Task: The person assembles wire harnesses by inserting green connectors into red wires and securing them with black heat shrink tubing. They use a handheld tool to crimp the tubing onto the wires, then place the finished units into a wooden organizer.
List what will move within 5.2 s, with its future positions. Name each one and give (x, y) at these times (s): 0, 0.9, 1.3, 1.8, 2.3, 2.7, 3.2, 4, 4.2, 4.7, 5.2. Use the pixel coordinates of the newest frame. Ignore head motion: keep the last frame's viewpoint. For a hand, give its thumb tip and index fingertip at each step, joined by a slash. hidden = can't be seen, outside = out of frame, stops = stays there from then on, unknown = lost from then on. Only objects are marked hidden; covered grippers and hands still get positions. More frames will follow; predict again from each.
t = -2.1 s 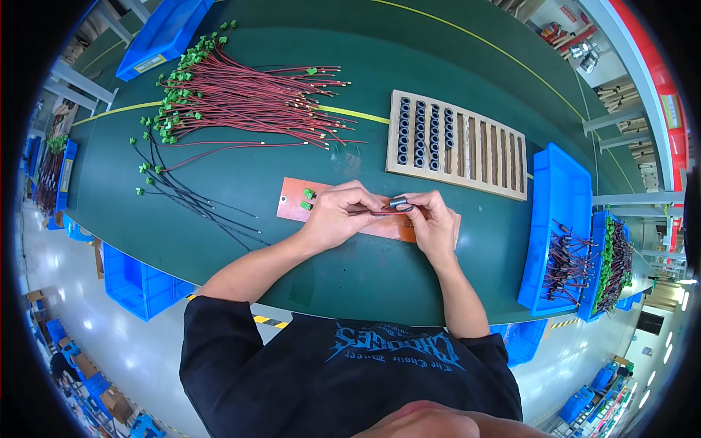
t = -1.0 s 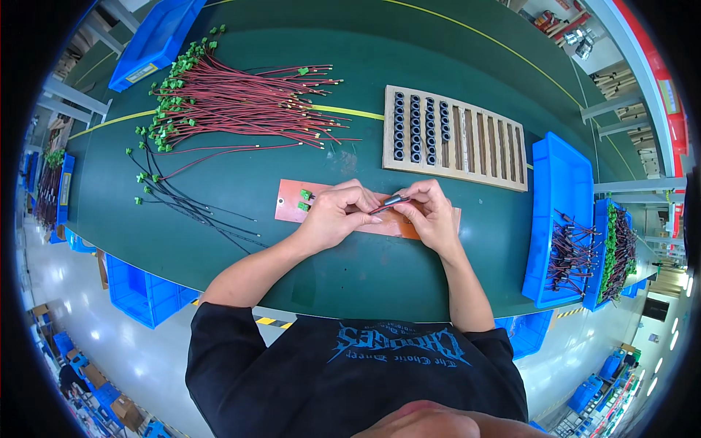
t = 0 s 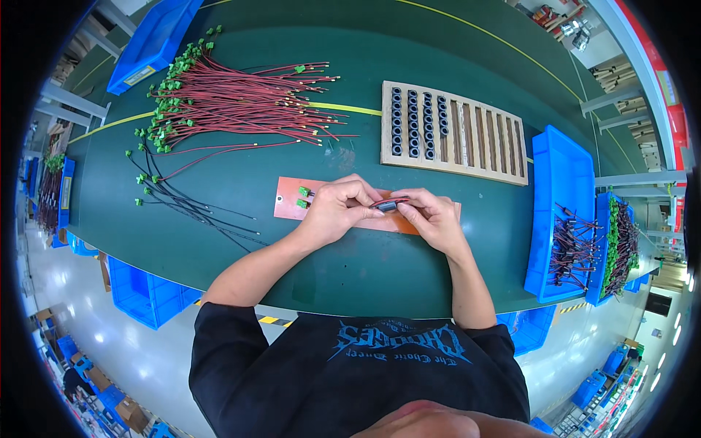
red and black wire pair with green connectors: (375, 204) (370, 206) (369, 207) (370, 200) (365, 215) (368, 207) (369, 203) (371, 207) (371, 210) (372, 205) (371, 204)
left hand: (377, 212)/(370, 210) (373, 215)/(365, 213) (373, 215)/(366, 212) (367, 204)/(361, 199) (369, 222)/(359, 216) (373, 220)/(359, 216) (368, 221)/(361, 215) (374, 228)/(365, 220) (374, 229)/(367, 218) (368, 217)/(371, 200) (373, 218)/(362, 212)
right hand: (400, 207)/(395, 196) (404, 208)/(398, 202) (399, 213)/(397, 204) (405, 210)/(398, 205) (401, 205)/(398, 203) (418, 194)/(411, 183) (403, 208)/(400, 198) (400, 215)/(399, 205) (402, 216)/(398, 206) (402, 208)/(401, 198) (403, 210)/(398, 197)

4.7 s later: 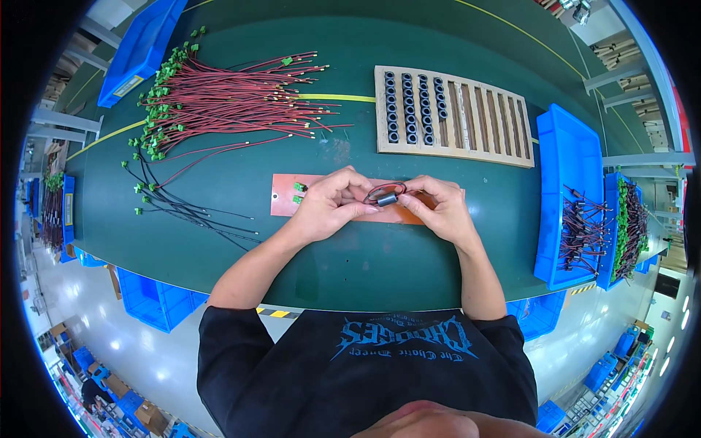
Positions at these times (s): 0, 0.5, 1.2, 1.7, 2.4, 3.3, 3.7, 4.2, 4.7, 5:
left hand: (367, 208)/(369, 192) (372, 210)/(360, 205) (373, 208)/(361, 203) (371, 214)/(358, 208) (374, 213)/(369, 206) (373, 219)/(379, 208) (371, 213)/(371, 207) stops
right hand: (402, 198)/(400, 188) (403, 200)/(397, 186) (405, 201)/(400, 189) (401, 201)/(403, 195) (417, 190)/(417, 174) (421, 189)/(417, 185) (398, 201)/(398, 195) (412, 193)/(414, 193) (416, 195)/(423, 196) (410, 202)/(415, 196)

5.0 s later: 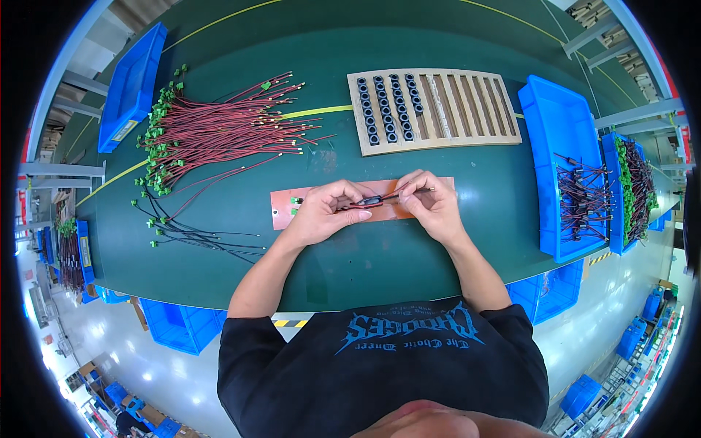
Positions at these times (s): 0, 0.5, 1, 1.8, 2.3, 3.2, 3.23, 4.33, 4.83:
black cylindrical ferrite sleeve: (372, 201) (374, 200) (376, 200) (376, 196) (397, 197) (398, 195) (398, 196) (377, 204) (379, 203)
red and black wire pair with green connectors: (359, 204) (361, 199) (364, 198) (365, 197) (381, 195) (385, 196) (384, 196) (366, 204) (371, 199)
left hand: (365, 215)/(361, 206) (365, 208)/(364, 198) (364, 207)/(360, 199) (360, 205)/(359, 199) (394, 200)/(397, 196) (394, 200)/(397, 196) (395, 200)/(398, 196) (379, 214)/(380, 199) (374, 204)/(370, 193)
right hand: (400, 199)/(404, 192) (405, 187)/(406, 186) (408, 189)/(409, 188) (419, 183)/(418, 187) (416, 192)/(409, 190) (415, 195)/(409, 181) (414, 195)/(408, 182) (411, 191)/(414, 196) (428, 185)/(429, 191)

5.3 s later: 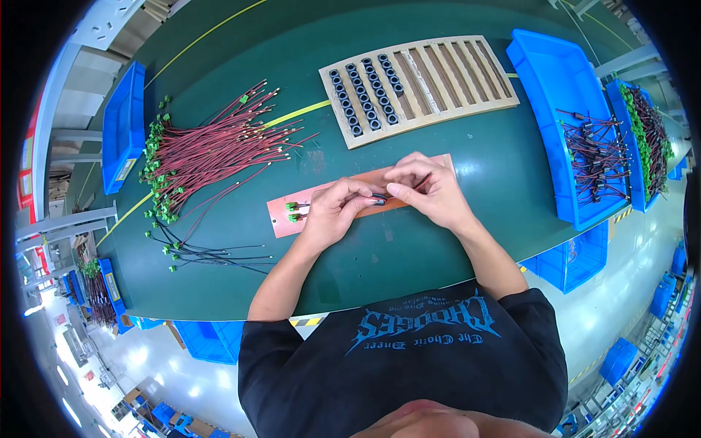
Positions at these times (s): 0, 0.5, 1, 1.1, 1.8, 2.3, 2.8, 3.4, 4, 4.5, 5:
black cylindrical ferrite sleeve: (379, 199) (381, 200) (373, 199) (372, 199) (387, 186) (389, 187) (390, 186) (376, 190) (379, 191) (377, 196) (380, 191)
red and black wire pair with green connectors: (370, 197) (363, 204) (360, 204) (360, 203) (378, 185) (378, 187) (372, 190) (364, 194) (366, 197) (361, 203) (366, 198)
left hand: (366, 199)/(366, 194) (376, 213)/(373, 206) (375, 205)/(374, 180) (376, 205)/(378, 183) (382, 182)/(384, 190) (383, 186)/(387, 190) (390, 187)/(393, 187) (387, 197)/(384, 178) (347, 212)/(345, 185) (293, 224)/(289, 200) (366, 210)/(363, 182)
right hand: (393, 189)/(388, 179) (389, 193)/(393, 189) (411, 178)/(412, 179) (415, 177)/(413, 179) (416, 168)/(400, 160) (406, 170)/(397, 172) (408, 168)/(409, 178) (417, 166)/(419, 175) (415, 177)/(421, 177) stops

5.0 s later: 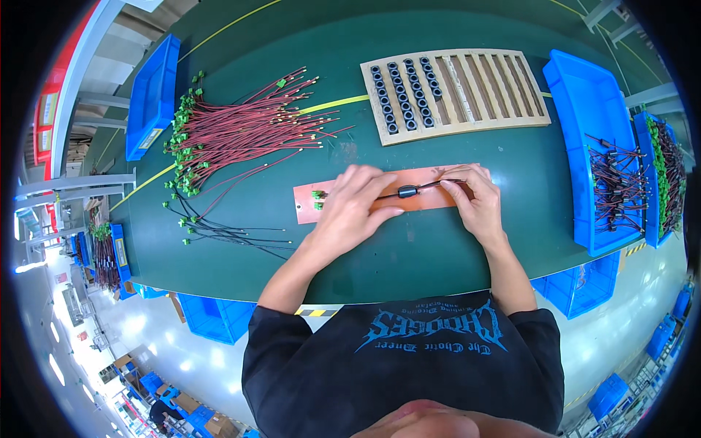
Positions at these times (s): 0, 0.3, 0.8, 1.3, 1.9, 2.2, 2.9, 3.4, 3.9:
left hand: (392, 208)/(392, 180) (404, 202)/(400, 190) (406, 204)/(402, 192) (407, 200)/(407, 187) (408, 203)/(411, 186) (402, 203)/(407, 187) (402, 204)/(405, 190) (402, 201)/(402, 189) (408, 201)/(407, 187)
right hand: (443, 183)/(446, 179) (442, 182)/(445, 177) (433, 197)/(433, 186) (435, 186)/(436, 182) (435, 191)/(436, 185) (430, 196)/(430, 189) (429, 191)/(431, 187) (433, 188)/(435, 184) (440, 187)/(441, 184)

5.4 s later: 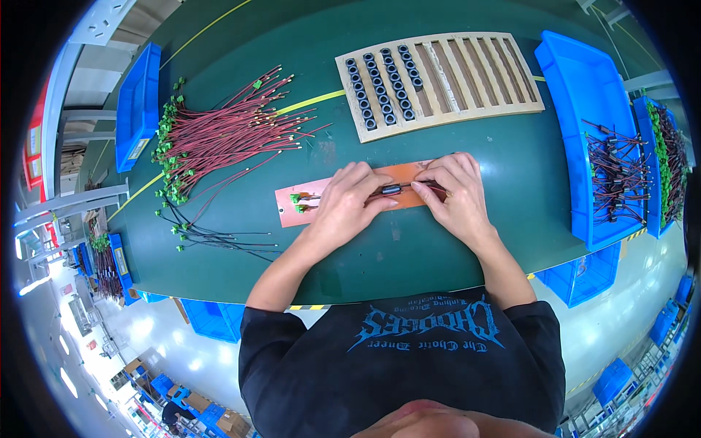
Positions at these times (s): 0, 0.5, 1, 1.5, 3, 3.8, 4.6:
left hand: (391, 202)/(388, 181) (389, 201)/(385, 189) (387, 202)/(381, 190) (387, 203)/(379, 191) (388, 197)/(381, 186) stops
right hand: (421, 184)/(426, 181) (419, 185)/(427, 183) (413, 188)/(421, 185) (419, 187)/(426, 183) (440, 169)/(446, 172) (445, 168)/(453, 175) (447, 167)/(453, 173)

